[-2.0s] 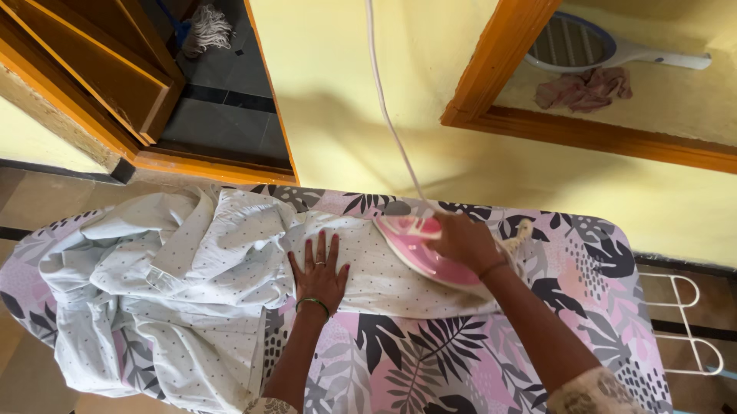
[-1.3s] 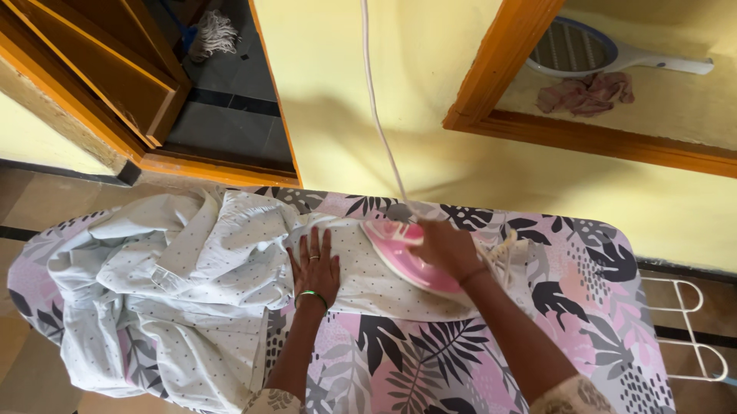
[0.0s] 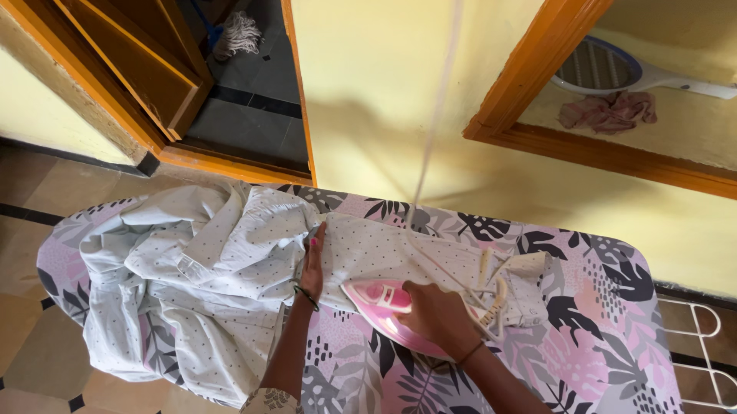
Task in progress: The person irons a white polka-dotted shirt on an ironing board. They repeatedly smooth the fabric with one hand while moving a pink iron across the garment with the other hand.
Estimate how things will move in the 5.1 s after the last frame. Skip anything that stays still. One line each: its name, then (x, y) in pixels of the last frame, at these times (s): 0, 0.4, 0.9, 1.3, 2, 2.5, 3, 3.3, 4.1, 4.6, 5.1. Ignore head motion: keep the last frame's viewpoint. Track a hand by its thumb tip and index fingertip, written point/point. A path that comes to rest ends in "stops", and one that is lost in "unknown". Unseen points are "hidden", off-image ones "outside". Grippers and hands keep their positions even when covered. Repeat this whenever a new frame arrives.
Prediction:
pink and white iron: (405, 314) (397, 238) (414, 310) (424, 263) (520, 396) (528, 398) stops
left hand: (312, 239)/(321, 223) (318, 238)/(321, 220) (341, 246)/(331, 225) (344, 246)/(332, 223) (409, 276)/(400, 241) stops
right hand: (397, 317)/(408, 296) (383, 227)/(394, 215) (404, 304)/(416, 286) (413, 249)/(419, 240) (519, 407)/(537, 382) (535, 249)/(539, 270) (553, 266)/(558, 259) (549, 273)/(554, 267) (544, 330)/(537, 318) (548, 286)/(561, 269) (503, 304)/(522, 265)

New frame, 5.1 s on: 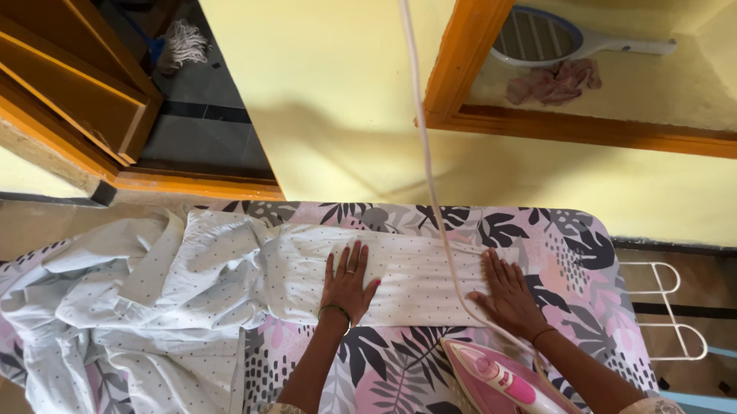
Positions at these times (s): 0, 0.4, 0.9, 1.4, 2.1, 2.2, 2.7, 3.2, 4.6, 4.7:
pink and white iron: (507, 381) (507, 381) (515, 384) (490, 329) (489, 308) (487, 297) (488, 307) (469, 296) (457, 274) (456, 278)
left hand: (377, 278)/(363, 244) (377, 279)/(363, 244) (404, 301)/(407, 269) (431, 282)/(425, 242) (431, 283)/(423, 242) (430, 282)/(420, 241) (420, 280)/(412, 242) (365, 275)/(357, 242) (350, 273)/(341, 241) (350, 272)/(341, 241)
right hand: (472, 293)/(486, 252) (504, 361)/(499, 349) (510, 386)/(518, 343) (477, 312)/(497, 282) (478, 275)/(494, 261) (476, 262)/(494, 251) (489, 292)/(505, 262) (470, 275)/(492, 258) (458, 254)/(474, 239) (458, 259)/(474, 244)

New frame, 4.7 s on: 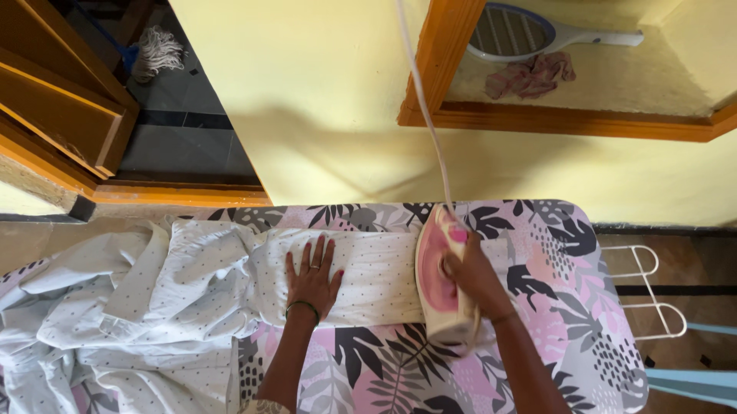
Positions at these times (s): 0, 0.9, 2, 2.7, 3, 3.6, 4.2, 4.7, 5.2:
pink and white iron: (446, 271) (430, 288) (462, 310) (484, 317) (450, 291) (453, 291) (439, 292) (421, 295) (415, 296)
right hand: (447, 252)/(461, 237) (428, 264)/(443, 246) (463, 294)/(478, 268) (490, 304)/(498, 279) (454, 277)/(474, 261) (460, 270)/(472, 251) (444, 269)/(457, 250) (423, 275)/(436, 253) (416, 280)/(424, 255)

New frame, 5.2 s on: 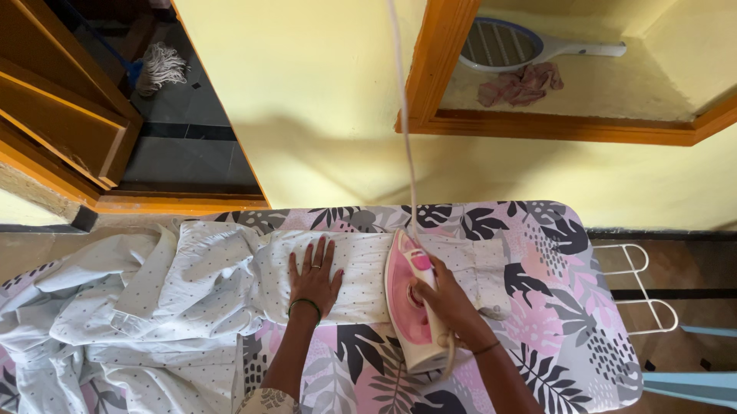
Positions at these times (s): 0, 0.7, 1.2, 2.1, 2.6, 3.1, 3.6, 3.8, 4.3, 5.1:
pink and white iron: (416, 297) (410, 278) (399, 287) (377, 274) (352, 266) (338, 317) (367, 289) (380, 272) (395, 310) (432, 298)
left hand: (341, 271)/(331, 240) (341, 271)/(331, 241) (341, 272)/(331, 240) (312, 268)/(305, 242) (310, 268)/(305, 243) (286, 261)/(294, 244) (305, 265)/(300, 242) (314, 269)/(301, 242) stops
right hand: (417, 281)/(424, 257) (413, 262)/(426, 249) (396, 272)/(400, 257) (370, 252)/(373, 241) (341, 239)/(350, 223) (325, 299)/(334, 284) (359, 269)/(366, 252) (374, 249)/(380, 240) (389, 288)/(395, 282) (433, 278)/(432, 266)

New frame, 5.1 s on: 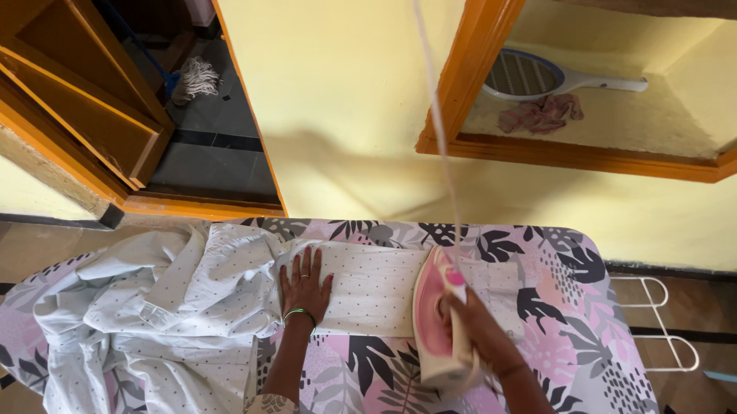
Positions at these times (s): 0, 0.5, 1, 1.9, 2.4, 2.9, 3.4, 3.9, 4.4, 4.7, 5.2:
pink and white iron: (444, 315) (450, 304) (464, 348) (518, 320) (523, 287) (527, 287) (572, 298) (588, 303) (588, 303) (588, 303) (577, 301)
white polka-dotted shirt: (225, 313) (225, 313) (225, 313) (225, 313) (225, 313) (225, 313) (225, 313) (223, 309) (236, 310) stops
left hand: (329, 277)/(317, 249) (329, 277)/(316, 250) (328, 277)/(316, 249) (327, 279)/(316, 250) (326, 279)/(314, 250) (326, 280)/(314, 251) (331, 282)/(324, 256) (492, 346)/(495, 341) (532, 349)/(538, 343) (512, 351)/(513, 341) (362, 291)/(347, 258)
right hand: (447, 294)/(446, 282) (455, 274)/(454, 286) (462, 332)/(466, 318) (531, 301)/(531, 297) (528, 270)/(533, 268) (528, 268)/(535, 261) (574, 282)/(591, 279) (496, 283)/(484, 272) (520, 264)/(518, 262) (526, 269)/(519, 264) (572, 279)/(596, 283)

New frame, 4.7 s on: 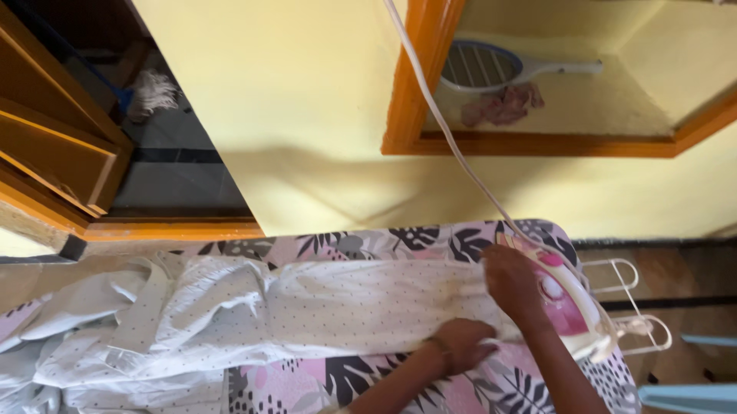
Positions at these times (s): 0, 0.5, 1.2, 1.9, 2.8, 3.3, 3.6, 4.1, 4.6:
pink and white iron: (555, 293) (546, 291) (432, 332) (394, 343) (351, 309) (382, 341) (391, 310) (411, 330) (445, 326)
left hand: (489, 348)/(489, 338) (334, 306)/(316, 274) (332, 307)/(316, 274) (320, 306)/(311, 276) (311, 299)/(304, 272) (316, 299)/(303, 273) stops
right hand: (493, 266)/(486, 261) (540, 268)/(563, 269) (432, 311)/(452, 305) (398, 314)/(392, 322) (351, 271)/(348, 285) (382, 311)/(376, 326) (400, 270)/(390, 285) (419, 295)/(409, 308) (458, 288)/(446, 302)

